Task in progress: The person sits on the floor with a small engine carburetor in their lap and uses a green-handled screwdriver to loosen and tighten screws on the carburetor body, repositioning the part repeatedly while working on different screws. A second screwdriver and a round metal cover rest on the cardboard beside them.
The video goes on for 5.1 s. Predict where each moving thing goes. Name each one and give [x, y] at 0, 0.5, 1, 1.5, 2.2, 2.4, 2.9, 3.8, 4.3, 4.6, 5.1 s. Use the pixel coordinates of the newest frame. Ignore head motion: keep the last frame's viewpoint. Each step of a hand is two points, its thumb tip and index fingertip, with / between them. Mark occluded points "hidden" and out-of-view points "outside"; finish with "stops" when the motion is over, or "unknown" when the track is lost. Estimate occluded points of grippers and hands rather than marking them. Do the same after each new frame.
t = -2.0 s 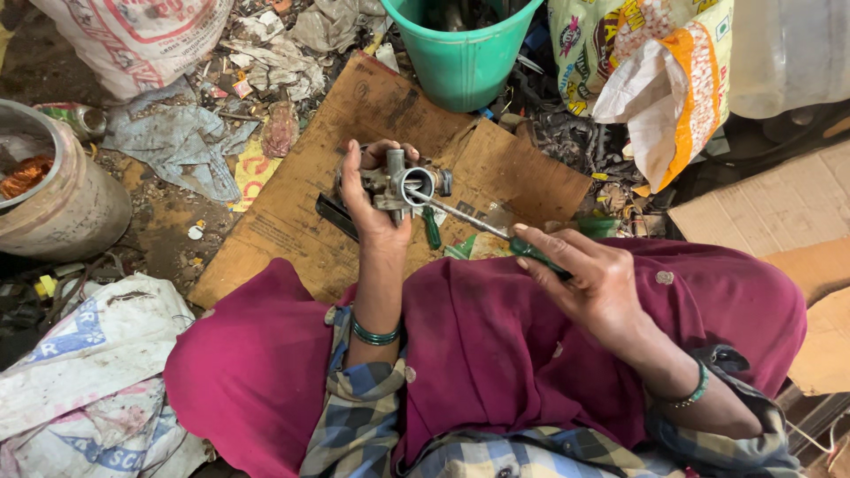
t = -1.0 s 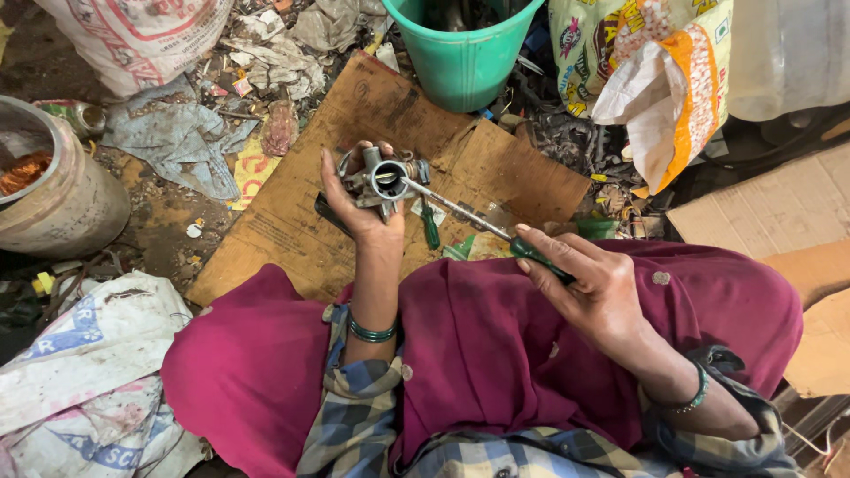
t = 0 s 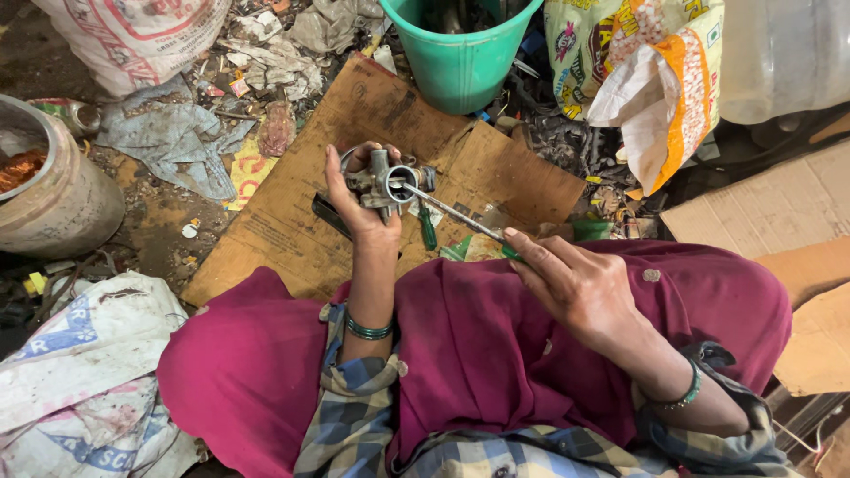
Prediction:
grey metal carburetor: [390, 183] [396, 185] [401, 182] [434, 191] [490, 220] [493, 219] [494, 219] [486, 219] [481, 220] [481, 225] [469, 230]
dark green-handled screwdriver with shiny shaft: [486, 232] [491, 230] [488, 203] [540, 184] [548, 189] [548, 185] [538, 173] [525, 188] [516, 186] [510, 190] [503, 198]
left hand: [325, 152]/[373, 149] [329, 150]/[379, 147] [337, 156]/[382, 150] [387, 148]/[423, 152] [463, 171]/[483, 178] [468, 174]/[485, 177] [470, 176]/[487, 176] [466, 185]/[482, 179] [473, 192]/[483, 189] [478, 199]/[485, 195] [472, 203]/[484, 200]
right hand: [515, 268]/[509, 228] [523, 266]/[517, 227] [514, 244]/[517, 207] [518, 230]/[538, 198] [518, 238]/[535, 202] [524, 231]/[536, 207] [542, 208]/[536, 221] [525, 203]/[527, 222] [514, 202]/[515, 217] [511, 208]/[514, 222] [501, 217]/[506, 227]

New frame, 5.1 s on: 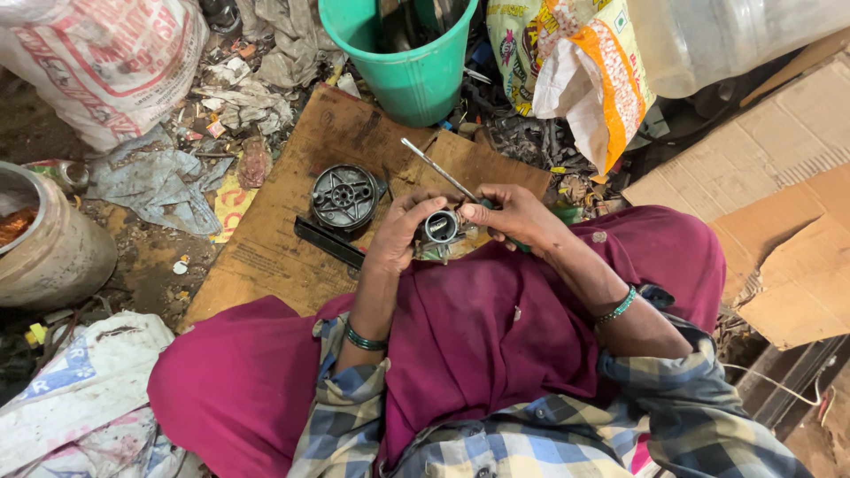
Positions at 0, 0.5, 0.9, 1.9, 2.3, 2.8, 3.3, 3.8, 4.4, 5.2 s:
grey metal carburetor: [440, 228] [441, 230] [454, 236] [452, 242] [455, 235] [435, 224] [398, 217] [407, 221] stops
dark green-handled screwdriver with shiny shaft: [466, 194] [466, 192] [473, 189] [465, 189] [470, 186] [497, 168] [523, 224] [493, 239] [496, 238] [494, 232]
left hand: [439, 203]/[451, 199] [443, 200]/[461, 199] [447, 202]/[473, 202] [451, 216]/[465, 206] [451, 211]/[467, 199] [430, 201]/[449, 187] [392, 194]/[404, 174] [406, 202]/[414, 178] stops
right hand: [465, 211]/[474, 221] [464, 207]/[469, 221] [475, 207]/[471, 215] [465, 204]/[464, 218] [468, 196]/[470, 214] [500, 206]/[494, 156] [559, 253]/[545, 219] [526, 263]/[514, 227] [530, 263]/[516, 231] [528, 256]/[513, 224]

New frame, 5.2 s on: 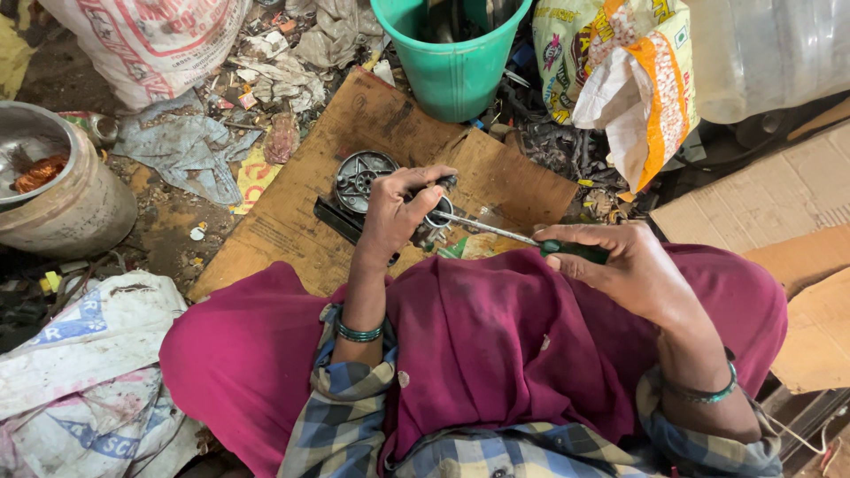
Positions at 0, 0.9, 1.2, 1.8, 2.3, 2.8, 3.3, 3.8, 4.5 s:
dark green-handled screwdriver with shiny shaft: [521, 238] [521, 233] [521, 236] [521, 235] [507, 239] [496, 236] stops
left hand: [437, 191]/[447, 172] [437, 187]/[449, 171] [437, 186]/[449, 169] [436, 186]/[448, 169] [430, 188]/[440, 173] [419, 192]/[430, 179] stops
right hand: [553, 265]/[541, 231] [555, 260]/[543, 231] [554, 262]/[541, 233] [553, 260]/[539, 231] [527, 262]/[531, 233] [523, 263]/[520, 233] [509, 252]/[532, 230] [512, 253]/[535, 234] [534, 263]/[536, 237]

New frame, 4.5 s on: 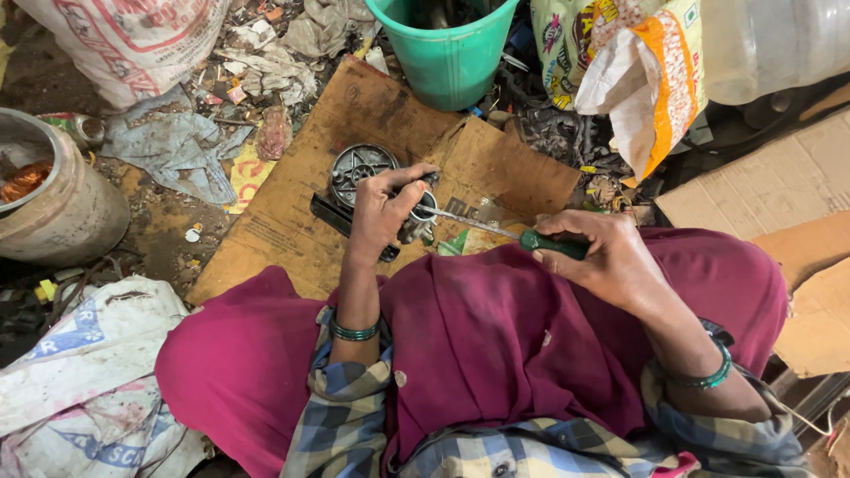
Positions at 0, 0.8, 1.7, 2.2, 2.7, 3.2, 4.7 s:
grey metal carburetor: [421, 211] [427, 215] [420, 212] [421, 211] [422, 213] [416, 212] [405, 198]
dark green-handled screwdriver with shiny shaft: [503, 234] [508, 237] [500, 232] [499, 230] [502, 233] [491, 233] [492, 193]
left hand: [418, 184]/[428, 168] [428, 191]/[436, 176] [419, 185]/[429, 168] [418, 184]/[429, 170] [423, 186]/[436, 175] [415, 185]/[430, 177] [397, 173]/[412, 157]
right hand: [538, 258]/[539, 231] [528, 246]/[545, 238] [526, 254]/[541, 234] [519, 252]/[539, 227] [540, 251]/[527, 231] [522, 259]/[508, 230] [530, 208]/[547, 182]

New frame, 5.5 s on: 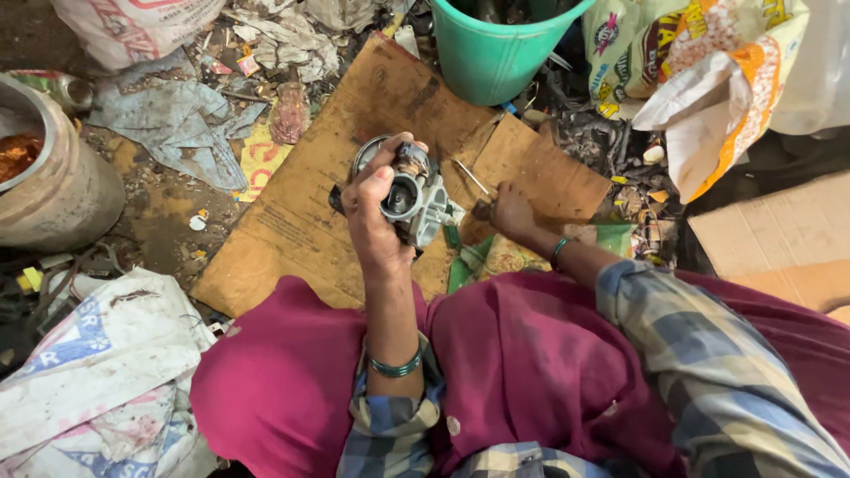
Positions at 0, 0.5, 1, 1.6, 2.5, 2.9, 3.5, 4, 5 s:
grey metal carburetor: [413, 199] [421, 200] [433, 194] [455, 202] [465, 206] stops
dark green-handled screwdriver with shiny shaft: [481, 187] [489, 206] stops
translucent green-handled screwdriver with rusty shaft: [450, 234] [490, 212] [541, 184] [625, 230] stops
left hand: [383, 176]/[403, 140] [393, 174]/[413, 142] [416, 169]/[431, 137] [448, 176]/[464, 155] [460, 179]/[474, 158] stops
right hand: [484, 198]/[493, 186] [437, 231]/[450, 216] [578, 170]/[563, 173] [737, 225]/[702, 208] stops

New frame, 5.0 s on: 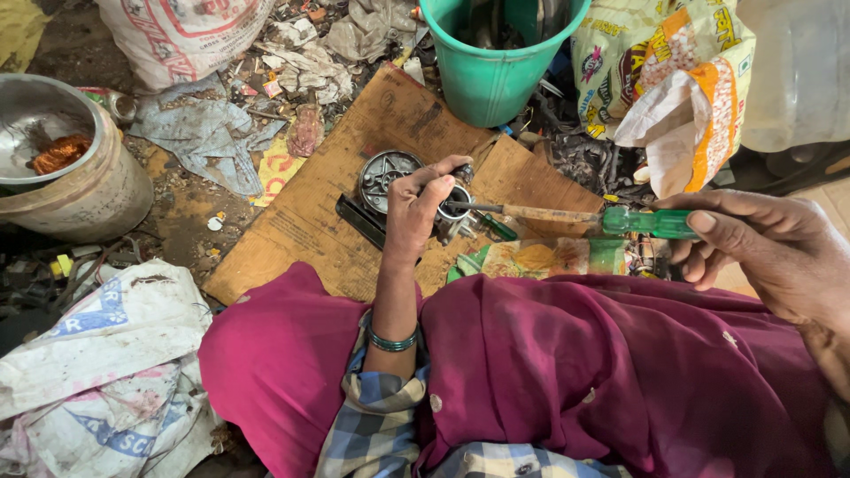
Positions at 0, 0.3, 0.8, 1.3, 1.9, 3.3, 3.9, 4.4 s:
grey metal carburetor: [453, 204] [453, 205] [452, 206] [446, 204] [448, 205] [456, 226] [440, 228] [446, 230]
translucent green-handled screwdriver with rusty shaft: [592, 218] [591, 219] [589, 219] [580, 222] [581, 222] [563, 244] [548, 241] [553, 245]
left hand: [448, 179]/[463, 162] [448, 179]/[464, 162] [447, 180]/[463, 162] [441, 178]/[458, 160] [443, 178]/[459, 160] [459, 201]/[474, 193] [440, 204]/[458, 195] [447, 204]/[463, 193]
right hand: [705, 221]/[672, 208] [704, 221]/[671, 207] [701, 223]/[670, 207] [690, 236]/[656, 211] [694, 235]/[659, 213] [614, 265]/[590, 243] [599, 272]/[567, 227] [580, 253]/[582, 243]

